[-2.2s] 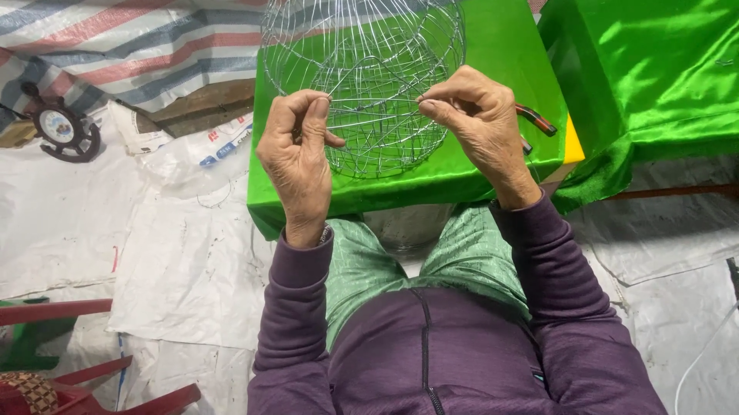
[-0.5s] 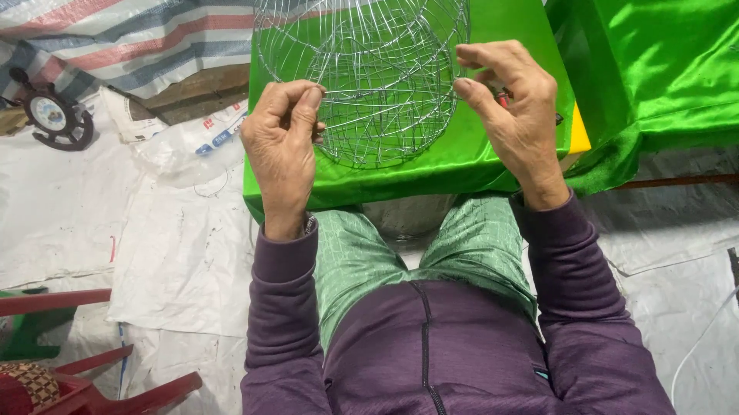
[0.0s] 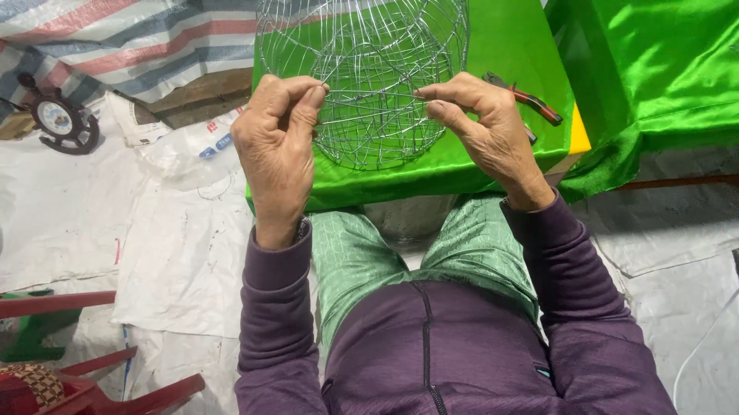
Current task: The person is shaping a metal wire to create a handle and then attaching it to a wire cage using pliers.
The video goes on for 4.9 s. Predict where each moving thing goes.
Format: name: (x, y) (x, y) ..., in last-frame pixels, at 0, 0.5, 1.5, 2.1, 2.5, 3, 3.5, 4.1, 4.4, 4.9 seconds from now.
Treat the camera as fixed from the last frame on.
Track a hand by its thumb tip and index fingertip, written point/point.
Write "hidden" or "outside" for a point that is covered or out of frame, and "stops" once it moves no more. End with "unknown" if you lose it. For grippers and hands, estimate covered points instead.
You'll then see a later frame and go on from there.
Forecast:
bent silver wire handle: (375, 78) (391, 77) (389, 65) (423, 67) (424, 70) (415, 79) (397, 96) (375, 123) (374, 117) (411, 120)
left hand: (321, 90)/(326, 91) (336, 86)/(335, 77) (320, 99)/(309, 82) (429, 116)/(426, 83) (417, 116)/(423, 97) (402, 118)/(414, 103) (402, 121)/(408, 106) (394, 125)/(396, 111) (394, 127)/(395, 112) (386, 124)/(390, 114)
right hand: (428, 110)/(420, 97) (435, 93)/(438, 94) (446, 85)/(451, 86) (449, 84)/(451, 86) (444, 92)/(444, 93) (440, 92)/(442, 95) (431, 105)/(430, 103) (444, 116)/(449, 115) (423, 133)/(427, 107) (425, 127)/(427, 116)

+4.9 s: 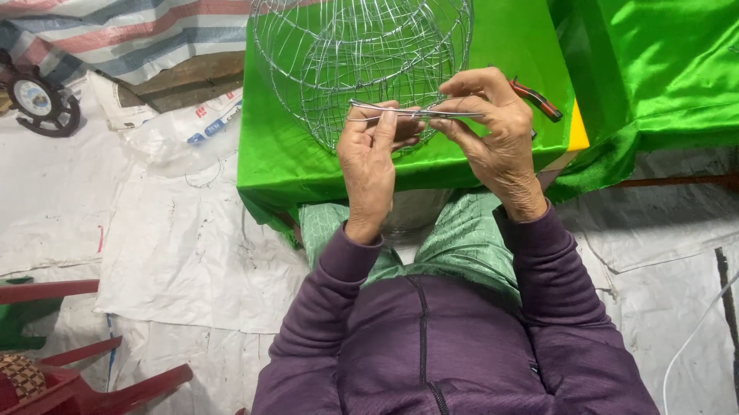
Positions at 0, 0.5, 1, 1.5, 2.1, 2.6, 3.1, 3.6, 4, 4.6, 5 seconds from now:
bent silver wire handle: (416, 112) (422, 102) (409, 121) (397, 128) (429, 113) (481, 48) (457, 48) (254, 62) (142, 109) (300, 161) (387, 211)
left hand: (391, 115)/(394, 106) (413, 122)/(411, 122) (389, 116)/(385, 104) (383, 114)/(377, 100) (429, 129)/(432, 101) (450, 115)/(449, 76) (448, 111)/(443, 106) (338, 89)/(340, 88) (239, 129)/(242, 120) (343, 169)/(347, 173) (420, 198)/(420, 206)
right hand: (430, 120)/(433, 109) (423, 126)/(422, 113) (416, 129)/(424, 119) (422, 158)/(426, 116) (443, 122)/(447, 114) outside/(472, 1) (438, 22)/outside (448, 112)/(434, 98) (592, 17)/outside (484, 189)/(475, 171) (420, 197)/(409, 189)

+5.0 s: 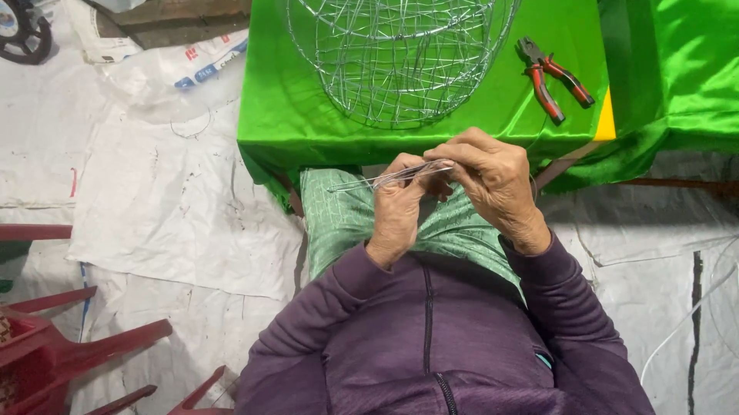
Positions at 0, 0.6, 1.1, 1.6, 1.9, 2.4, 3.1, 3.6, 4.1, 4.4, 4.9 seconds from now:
bent silver wire handle: (398, 175) (417, 147) (441, 172) (433, 177) (422, 176) (414, 175) (388, 155) (410, 156) (421, 142) (421, 143) (416, 135)
left hand: (434, 164)/(432, 173) (375, 139)/(381, 125) (410, 160)/(421, 167) (434, 181)/(437, 175) (429, 183)/(433, 184) (408, 181)/(407, 188) (363, 116)/(362, 101) (409, 136)/(410, 120) (394, 175)/(385, 139) (383, 161)/(377, 137) (374, 159)/(373, 138)
right hand: (440, 162)/(427, 152) (465, 159)/(458, 150) (458, 169)/(451, 166) (444, 169)/(444, 162) (444, 172)/(440, 169) (446, 153)/(451, 159) (452, 182)/(436, 170) (429, 178)/(419, 174) (449, 158)/(446, 156) (451, 160)/(449, 157) (471, 129)/(500, 73)

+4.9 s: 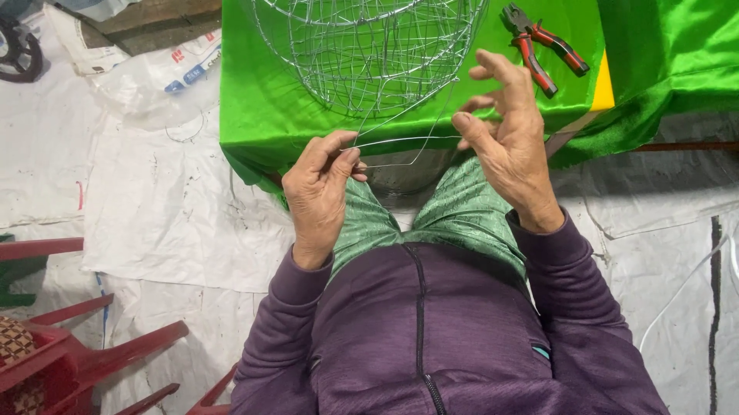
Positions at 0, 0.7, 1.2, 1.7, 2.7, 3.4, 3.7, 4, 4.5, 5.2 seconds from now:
bent silver wire handle: (398, 124) (419, 89) outside outside outside outside outside (479, 0) outside outside
left hand: (357, 153)/(353, 131) (382, 120)/(384, 101) outside outside outside outside outside outside outside outside
right hand: (455, 114)/(482, 51) (493, 30)/(481, 49) (532, 5)/outside (513, 13)/outside (498, 4)/(491, 1) (482, 21)/(471, 2) outside outside outside (509, 20)/outside

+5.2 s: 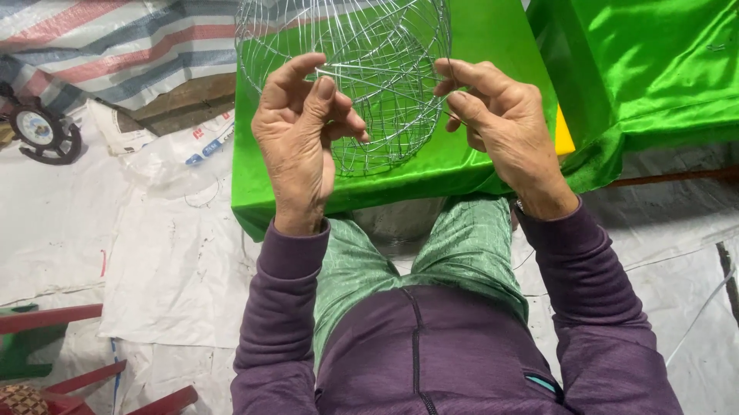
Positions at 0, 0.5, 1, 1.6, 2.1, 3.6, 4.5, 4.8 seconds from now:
bent silver wire handle: (387, 75) (381, 82) (387, 85) (388, 83) (373, 83) (379, 106) (385, 122) (396, 126)
left hand: (326, 92)/(318, 59) (307, 89)/(302, 64) (298, 91)/(297, 75) (362, 142)/(351, 108) (325, 119)/(324, 102) (311, 114)/(305, 89) (317, 117)/(315, 93) (329, 117)/(329, 96)
right hand: (450, 101)/(441, 61) (442, 122)/(441, 71) (446, 121)/(443, 60) (449, 114)/(450, 52) (432, 124)/(417, 79) (436, 138)/(424, 126) (444, 156)/(427, 139) (441, 160)/(434, 154)

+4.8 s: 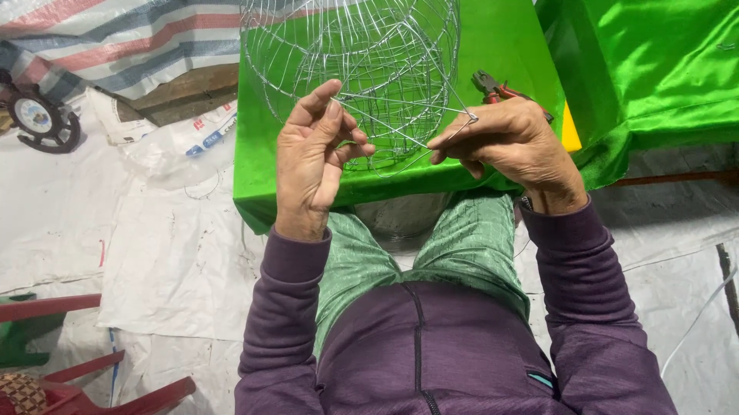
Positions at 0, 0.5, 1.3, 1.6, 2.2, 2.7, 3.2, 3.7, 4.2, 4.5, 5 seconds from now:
bent silver wire handle: (402, 118) (439, 125) (445, 108) (454, 120) (468, 141) (467, 140) (483, 134) (557, 124) (572, 118) (557, 114) (547, 118)
left hand: (333, 107)/(332, 85) (394, 124)/(402, 106) (377, 117)/(380, 110) (395, 126)/(398, 119) (424, 145)/(430, 140) (423, 145)/(427, 140) (432, 144)/(435, 141) (478, 129)/(476, 126) (483, 131)/(479, 126) (473, 135)/(468, 128) (502, 153)/(484, 92)
right hand: (447, 153)/(440, 146) (457, 171)/(453, 168) (477, 148)/(472, 139) (480, 164)/(479, 156) (477, 188)/(445, 178) (483, 170)/(453, 163) (499, 154)/(475, 148) (609, 209)/(603, 131) (618, 138)/(601, 119) (602, 132)/(573, 122) (596, 141)/(566, 131)

